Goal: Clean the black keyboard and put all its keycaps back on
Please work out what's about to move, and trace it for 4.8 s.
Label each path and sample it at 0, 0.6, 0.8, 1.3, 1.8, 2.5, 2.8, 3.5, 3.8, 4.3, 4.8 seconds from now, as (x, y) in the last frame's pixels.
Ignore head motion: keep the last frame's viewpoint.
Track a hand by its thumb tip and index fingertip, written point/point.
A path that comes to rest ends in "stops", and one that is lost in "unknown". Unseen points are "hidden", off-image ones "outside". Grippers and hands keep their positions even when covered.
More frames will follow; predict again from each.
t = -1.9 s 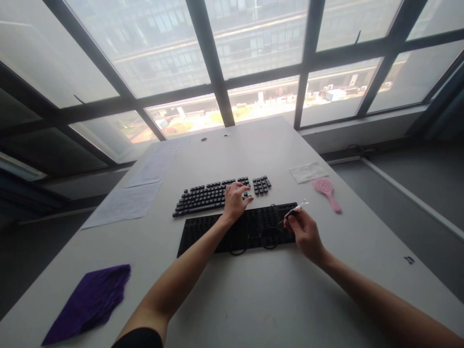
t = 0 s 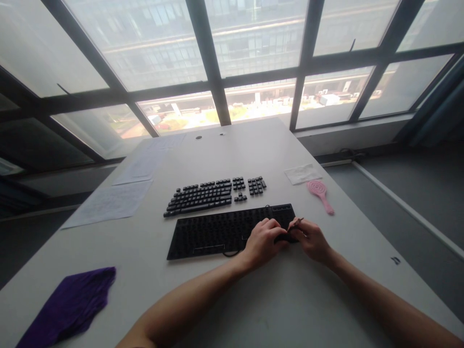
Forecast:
wire keycap puller: (296, 223) (296, 221) (295, 217) (294, 236) (299, 219) (306, 216) (307, 215) (313, 209) (303, 215) (297, 227) (299, 223)
wide black keycap: hidden hidden hidden hidden (282, 233) (254, 196) stops
left hand: (287, 244)/(287, 236) (287, 245)/(287, 229) (286, 245)/(286, 233) (286, 245)/(286, 237) (285, 240)/(286, 233) (256, 199)/(257, 196) (256, 199)/(256, 196) (253, 198)/(254, 196) (270, 211)/(272, 210) (284, 237)/(292, 233) (294, 243)/(294, 238)
right hand: (292, 229)/(290, 234) (293, 226)/(292, 230) (292, 225)/(291, 229) (293, 234)/(287, 241) (295, 223)/(291, 229) (299, 220)/(295, 224) (300, 220)/(295, 224) (308, 214)/(302, 217) (299, 221)/(297, 225) (295, 232)/(293, 239) (296, 226)/(294, 231)

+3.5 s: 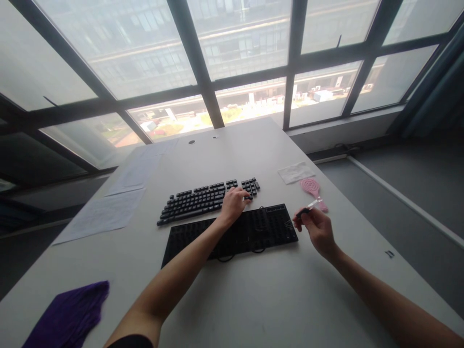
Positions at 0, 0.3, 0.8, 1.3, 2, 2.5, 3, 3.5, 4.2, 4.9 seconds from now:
wire keycap puller: (307, 208) (297, 214) (291, 227) (293, 222) (297, 215) (301, 211) (300, 212) (299, 213) (299, 212) (301, 233)
small black keycap: hidden hidden hidden hidden hidden (274, 215) (256, 197) (255, 197) stops
left hand: (248, 200)/(249, 198) (264, 213)/(267, 212) (280, 238)/(288, 233) (290, 243)/(289, 238) (288, 240)/(291, 233) (273, 216)/(275, 214) (258, 199)/(256, 200) (255, 199)/(256, 199) (255, 198)/(255, 197) (284, 250)/(288, 236)
right hand: (301, 214)/(296, 217) (293, 221)/(292, 225) (289, 232)/(288, 239) (291, 226)/(290, 231) (292, 224)/(292, 227) (295, 216)/(295, 223) (293, 218)/(294, 224) (293, 218)/(292, 224) (295, 217)/(292, 218) (291, 232)/(301, 239)

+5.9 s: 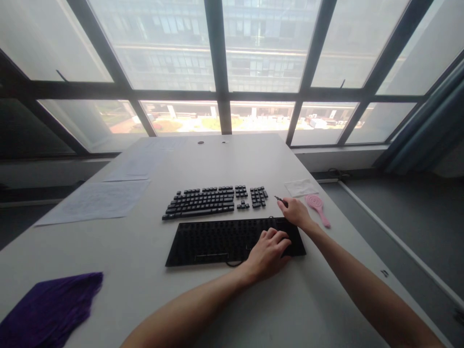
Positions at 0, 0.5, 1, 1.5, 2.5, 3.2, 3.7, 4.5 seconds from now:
black keyboard base: (236, 242) (236, 242) (236, 242) (236, 242) (241, 242) (235, 246) (237, 255) (237, 255)
purple cloth: (54, 308) (54, 308) (54, 308) (54, 308) (54, 308) (54, 308) (38, 330) outside
wire keycap puller: hidden hidden hidden (305, 189) (308, 213) stops
long black keycap: (278, 199) (269, 202) (268, 201) (270, 204) stops
left hand: (291, 259)/(292, 245) (291, 260)/(292, 247) (291, 260)/(292, 246) (290, 261)/(291, 246) (244, 234)/(244, 225) (161, 259)/(162, 251) (67, 293)/(71, 275) (89, 332)/(101, 309)
right hand: (279, 203)/(283, 209) (267, 203)/(274, 207) (266, 204)/(273, 208) (304, 191)/(300, 190) (301, 226)/(299, 219) (292, 229)/(289, 222) (299, 230)/(294, 222) (162, 342)/outside

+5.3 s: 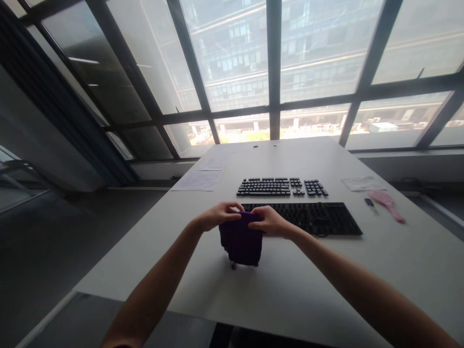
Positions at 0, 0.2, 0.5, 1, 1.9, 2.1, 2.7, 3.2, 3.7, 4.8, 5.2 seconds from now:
purple cloth: (241, 238) (253, 215) (256, 217) (252, 220) (255, 217) (255, 217) (252, 222) (250, 223) stops
left hand: (242, 215)/(242, 214) (247, 201)/(246, 198) (254, 214)/(256, 201) (258, 238)/(252, 210) (261, 232)/(258, 208) (260, 237)/(258, 208) (255, 234)/(256, 214) (246, 233)/(248, 209) (251, 241)/(253, 212) (248, 233)/(252, 218) (243, 225)/(248, 212)
right hand: (248, 225)/(247, 220) (258, 205)/(258, 202) (258, 212)/(254, 201) (252, 228)/(253, 208) (258, 220)/(255, 213) (256, 225)/(255, 212) (255, 225)/(254, 222) (249, 229)/(247, 220) (251, 230)/(248, 221) (252, 228)/(248, 219) (253, 225)/(247, 219)

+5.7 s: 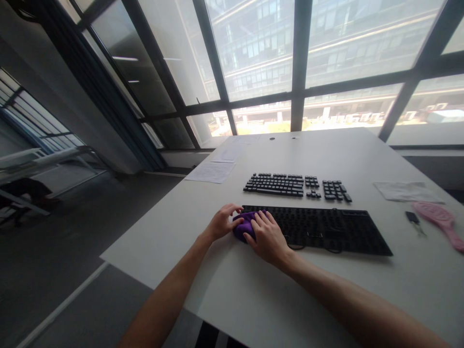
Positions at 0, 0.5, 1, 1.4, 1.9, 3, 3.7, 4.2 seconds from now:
purple cloth: (246, 225) (247, 221) (250, 220) (247, 225) (247, 225) (252, 224) (257, 205) (263, 221)
left hand: (243, 218)/(244, 213) (235, 207)/(237, 200) (245, 224)/(251, 221) (243, 228)/(249, 225) (247, 237)/(254, 221) (245, 218)/(244, 215) (250, 186)/(250, 182) (256, 234)/(258, 231)
right hand: (246, 233)/(250, 221) (246, 231)/(248, 219) (249, 229)/(249, 221) (244, 232)/(247, 222) (246, 236)/(247, 223) (261, 217)/(257, 208) (271, 191)/(268, 189) (268, 235)/(271, 233)

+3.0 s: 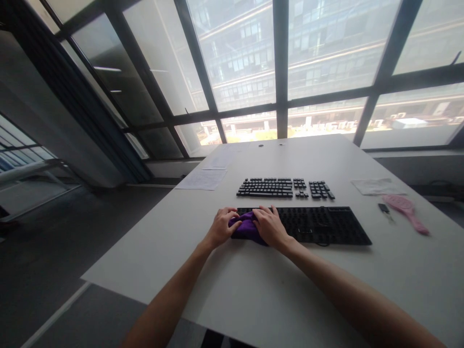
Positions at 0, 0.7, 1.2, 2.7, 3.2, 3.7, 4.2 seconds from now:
purple cloth: (247, 227) (251, 207) (258, 222) stops
left hand: (240, 222)/(239, 219) (244, 189)/(243, 186) (252, 234)/(253, 232) (258, 237)/(261, 214) (258, 235)/(260, 213) (257, 240)/(260, 213) (257, 240)/(260, 214)
right hand: (256, 219)/(251, 211) (263, 193)/(260, 191) (263, 235)/(266, 233) (262, 234)/(261, 217) (259, 236)/(262, 215) (260, 239)/(259, 218) (261, 237)/(259, 226)

